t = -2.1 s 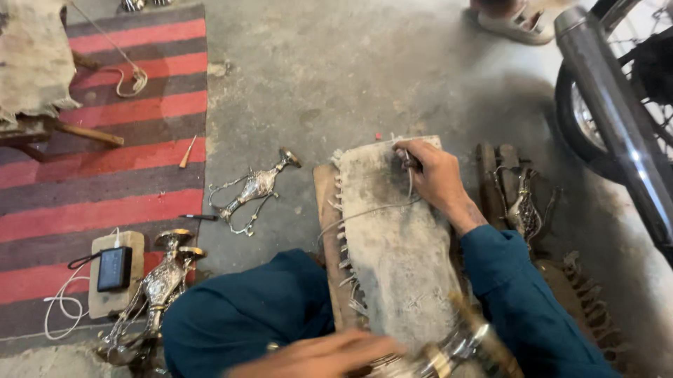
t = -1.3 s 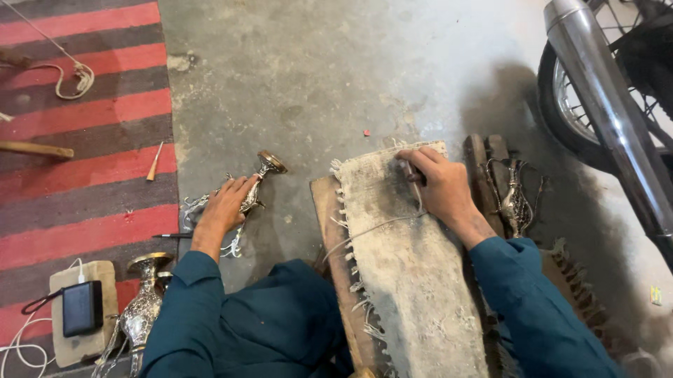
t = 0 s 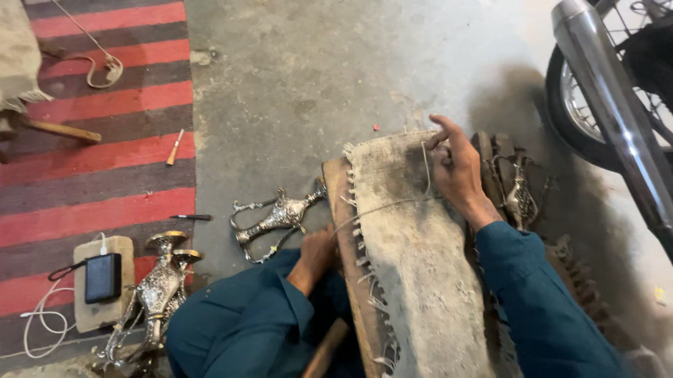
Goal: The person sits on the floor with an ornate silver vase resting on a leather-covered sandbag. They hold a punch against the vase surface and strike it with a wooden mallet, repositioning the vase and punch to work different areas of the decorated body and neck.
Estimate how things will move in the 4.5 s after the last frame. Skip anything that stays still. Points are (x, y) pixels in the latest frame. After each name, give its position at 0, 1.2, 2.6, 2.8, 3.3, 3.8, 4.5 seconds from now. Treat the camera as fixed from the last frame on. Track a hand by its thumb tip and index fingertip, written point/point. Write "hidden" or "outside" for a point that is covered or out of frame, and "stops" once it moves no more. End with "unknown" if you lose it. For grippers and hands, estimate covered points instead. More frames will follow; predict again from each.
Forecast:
ornate silver two-handled vase: hidden hidden hidden (144, 299) (142, 285) (279, 296) (375, 275)
small metal punch: (435, 141) hidden hidden hidden hidden hidden (431, 192)
thin beige string: (391, 204) (393, 204) (393, 204) (393, 204) (393, 204) (393, 204) (433, 194)
left hand: (348, 232)/(336, 223) (262, 170)/(251, 164) (192, 263)/(166, 237) (193, 275)/(153, 246) (168, 286)/(118, 256) (274, 304)/(275, 280) (367, 279)/(413, 275)
right hand: (444, 149)/(436, 117) (498, 343)/(508, 318) (504, 331)/(513, 327) (525, 331)/(534, 329) (587, 303)/(586, 300) (424, 193)/(407, 160) (427, 193)/(418, 176)

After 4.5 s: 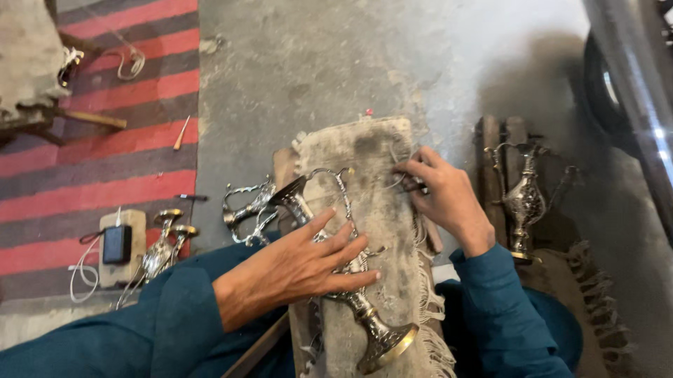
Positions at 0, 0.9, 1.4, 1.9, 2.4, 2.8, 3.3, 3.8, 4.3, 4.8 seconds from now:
ornate silver two-handled vase: (336, 268) (352, 263) (372, 249) (366, 222) (375, 217) (375, 203) (371, 206) (377, 239) (361, 258) (361, 258)
small metal punch: (412, 184) hidden hidden hidden hidden hidden hidden hidden hidden (426, 149)
thin beige string: (387, 188) (328, 214) (362, 196) (393, 179) hidden hidden hidden (398, 193) (376, 204) (328, 214)
left hand: (329, 271)/(375, 271) (342, 255)/(334, 231) (312, 199)/(320, 182) (351, 160)/(356, 147) (360, 162)/(364, 146) (362, 160)/(366, 150) (368, 155)/(371, 141) (365, 172)/(371, 157) (283, 245)/(277, 221) (330, 296)/(322, 282)
right hand: (409, 185)/(397, 166) (408, 226)/(389, 193) (410, 209)/(386, 180) (418, 167)/(416, 142) (407, 179)/(402, 181) (422, 182)/(412, 178) (416, 198)/(417, 177) (410, 211)/(410, 185) (457, 197)/(452, 181) (422, 164)/(417, 137)

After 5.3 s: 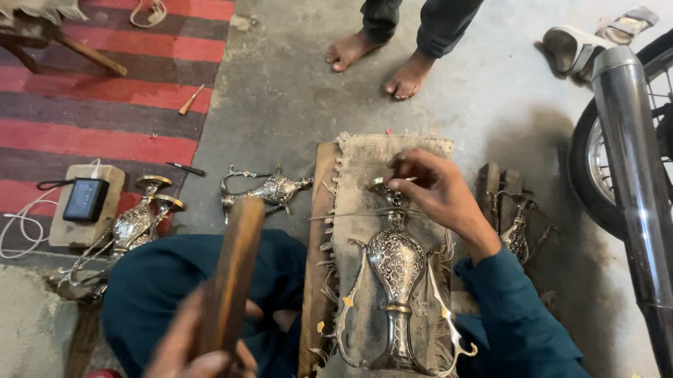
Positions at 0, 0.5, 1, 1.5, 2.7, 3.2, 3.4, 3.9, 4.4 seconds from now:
dark wooden mallet bar: (229, 289) (282, 323) (264, 317) (264, 317) (300, 206) stops
small metal punch: (405, 173) (427, 170) (417, 166) (389, 182) (363, 183) (365, 185) (364, 185) (365, 185) (376, 185)
left hand: (247, 354)/(257, 299) (264, 339)/(267, 318) (358, 361)/(379, 347) (344, 372)/(369, 363) (286, 251)/(271, 211) (285, 239)/(280, 190) (289, 237)/(281, 191) (286, 237)/(286, 189) (293, 241)/(284, 190)
right hand: (391, 186)/(392, 168) (419, 183)/(423, 161) (413, 179)/(414, 154) (386, 195)/(383, 168) (367, 196)/(360, 173) (371, 195)/(362, 176) (372, 195)/(363, 175) (376, 195)/(364, 176) (379, 194)/(377, 168)

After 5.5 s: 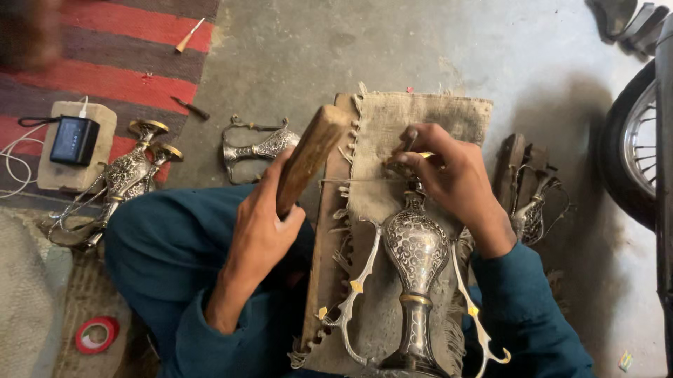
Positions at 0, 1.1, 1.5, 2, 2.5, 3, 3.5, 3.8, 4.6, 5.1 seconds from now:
dark wooden mallet bar: (303, 166) (314, 162) (317, 153) (307, 153) (332, 150) (350, 140) (351, 135) (321, 139) (368, 127) (367, 122)
small metal punch: (406, 145) (405, 148) (404, 150) (416, 143) (420, 152) stops
left hand: (295, 203)/(284, 144) (293, 174)/(317, 128) (299, 173)/(299, 120) (291, 190)/(289, 132) (306, 181)/(319, 120) (310, 154)/(347, 107) (314, 154)/(337, 92) (294, 145)/(333, 102) (329, 153)/(363, 97) (334, 150)/(356, 88)
right hand: (402, 154)/(407, 137) (403, 163)/(404, 136) (403, 163)/(404, 134) (413, 158)/(415, 132) (416, 161)/(423, 138) (412, 162)/(421, 139) (412, 162)/(415, 141) (413, 160)/(418, 134) (415, 162)/(423, 145) (414, 163)/(417, 145)

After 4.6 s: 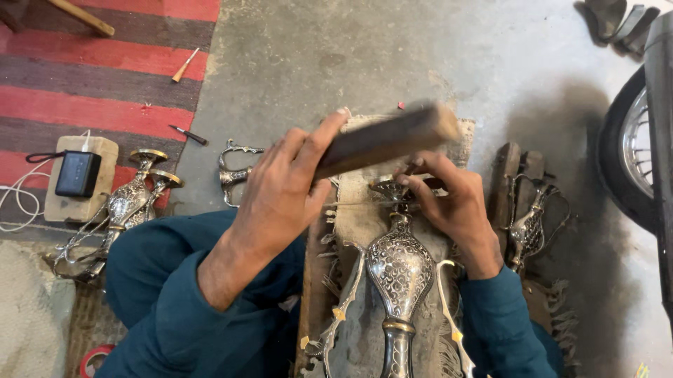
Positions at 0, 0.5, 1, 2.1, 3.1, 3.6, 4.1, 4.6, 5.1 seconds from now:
dark wooden mallet bar: (352, 150) (350, 145) (338, 154) (369, 150) (349, 160) (332, 168) (365, 154) (372, 158) (368, 151)
small metal punch: (411, 168) (406, 169) (404, 168) (405, 173) (399, 177) (402, 178) stops
left hand: (318, 176)/(345, 122) (322, 172)/(336, 114) (311, 173)/(318, 119) (323, 171)/(356, 116) (312, 175)/(340, 124) (301, 182)/(328, 135) (326, 180)/(356, 117) (332, 155)/(382, 118) (320, 157)/(372, 111)
right hand: (407, 177)/(413, 160) (406, 178)/(407, 160) (403, 180)/(402, 156) (405, 181)/(408, 164) (399, 185)/(399, 171) (402, 183)/(402, 159) (404, 186)/(410, 175) (403, 185)/(405, 174) (405, 186)/(405, 170)

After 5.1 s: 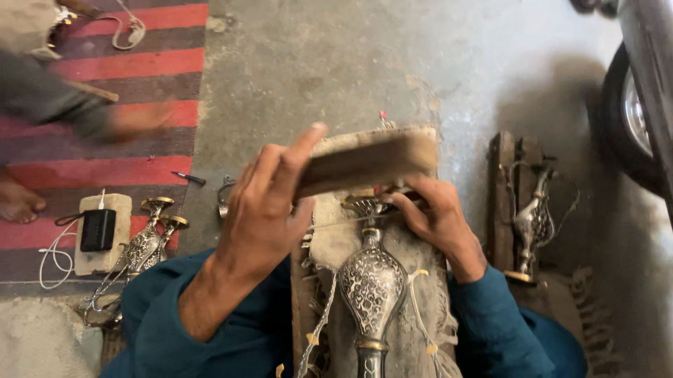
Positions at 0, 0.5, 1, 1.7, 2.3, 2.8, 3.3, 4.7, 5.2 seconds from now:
dark wooden mallet bar: (336, 171) (309, 185) (339, 175) (317, 178) (316, 174) (328, 185) (311, 181) (318, 189) (312, 187)
small metal punch: (393, 189) (396, 189) (399, 189) (400, 186) (401, 183) (407, 190) hidden hidden hidden
left hand: (294, 184)/(329, 135) (292, 194)/(316, 142) (313, 205)/(325, 142) (309, 179)/(349, 142) (292, 197)/(306, 146) (296, 211)/(317, 153) (300, 184)/(342, 142) (293, 198)/(325, 154) (301, 183)/(341, 151)
right hand: (394, 195)/(391, 179) (390, 197)/(387, 186) (398, 195)/(402, 176) (401, 193)/(400, 181) (404, 191)/(402, 171) (405, 195)/(415, 173) (399, 197)/(405, 184) (403, 206)/(412, 195) (400, 205)/(405, 198)

